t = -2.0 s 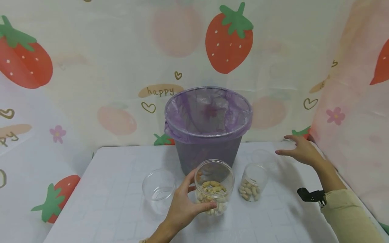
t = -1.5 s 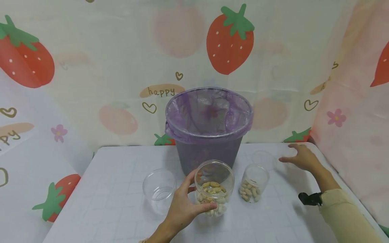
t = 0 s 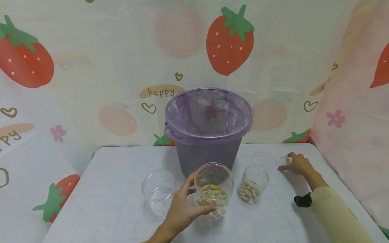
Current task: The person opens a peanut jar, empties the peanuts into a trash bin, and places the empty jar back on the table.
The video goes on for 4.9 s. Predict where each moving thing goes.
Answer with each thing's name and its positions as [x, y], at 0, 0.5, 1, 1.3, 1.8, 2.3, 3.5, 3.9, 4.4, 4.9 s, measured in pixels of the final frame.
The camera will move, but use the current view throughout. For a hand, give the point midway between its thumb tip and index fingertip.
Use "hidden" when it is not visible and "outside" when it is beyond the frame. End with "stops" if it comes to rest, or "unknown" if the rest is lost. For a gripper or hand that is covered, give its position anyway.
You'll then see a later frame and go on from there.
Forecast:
right hand: [276, 160] [276, 160] [277, 155] [280, 147] [278, 138] [274, 127] [248, 112] [246, 109] [243, 111] [243, 111]

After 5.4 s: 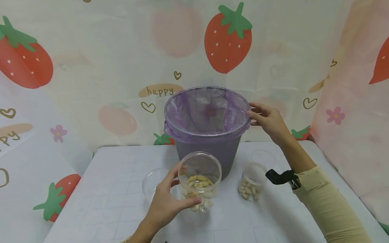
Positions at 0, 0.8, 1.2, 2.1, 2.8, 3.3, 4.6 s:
large clear plastic jar: [199, 181] [162, 149] [147, 126] [145, 102] [153, 98] [154, 97] [163, 96]
bunch of peanuts in shells: [199, 192] [165, 163] [149, 142] [136, 112] [150, 107] [154, 106] [171, 105]
left hand: [192, 175] [156, 143] [144, 121] [147, 100] [158, 102] [161, 101] [171, 97]

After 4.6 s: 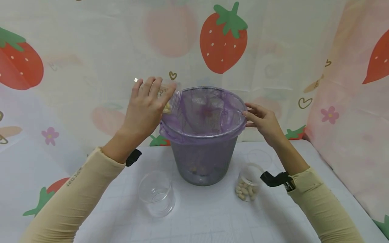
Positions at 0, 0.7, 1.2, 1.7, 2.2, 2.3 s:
bunch of peanuts in shells: [166, 106] [168, 106] [169, 106] [174, 112] [172, 112] hidden

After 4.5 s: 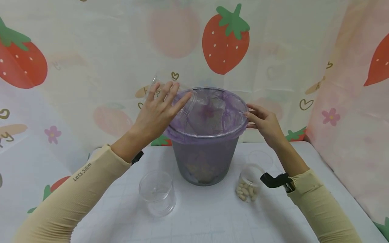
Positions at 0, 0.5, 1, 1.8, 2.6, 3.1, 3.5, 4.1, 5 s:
large clear plastic jar: [171, 100] [169, 100] [166, 99] [164, 102] [157, 113] [160, 134] [173, 150] [194, 172] [206, 187]
left hand: [179, 102] [176, 101] [173, 105] [162, 106] [151, 117] [154, 136] [166, 152] [184, 171] [198, 182]

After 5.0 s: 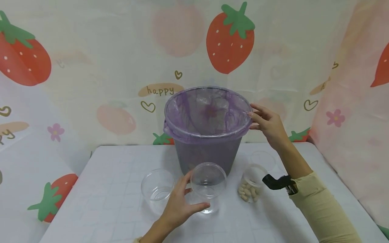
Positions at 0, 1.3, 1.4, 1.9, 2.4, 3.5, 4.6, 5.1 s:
left hand: [200, 182] [199, 188] [199, 187] [199, 188] [199, 188] [203, 178] [243, 177] [243, 178]

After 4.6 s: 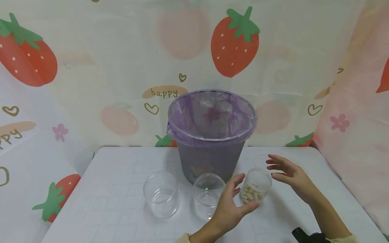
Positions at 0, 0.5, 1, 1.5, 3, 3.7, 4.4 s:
small lidded jar of peanuts: [255, 187] [256, 187] [256, 187] [256, 187] [258, 186] [263, 183] [262, 180]
left hand: [246, 182] [245, 182] [245, 181] [244, 180] [247, 178] [251, 175] [249, 173]
right hand: [263, 161] [258, 173] [255, 180] [253, 180] [256, 178] [261, 175] [259, 173]

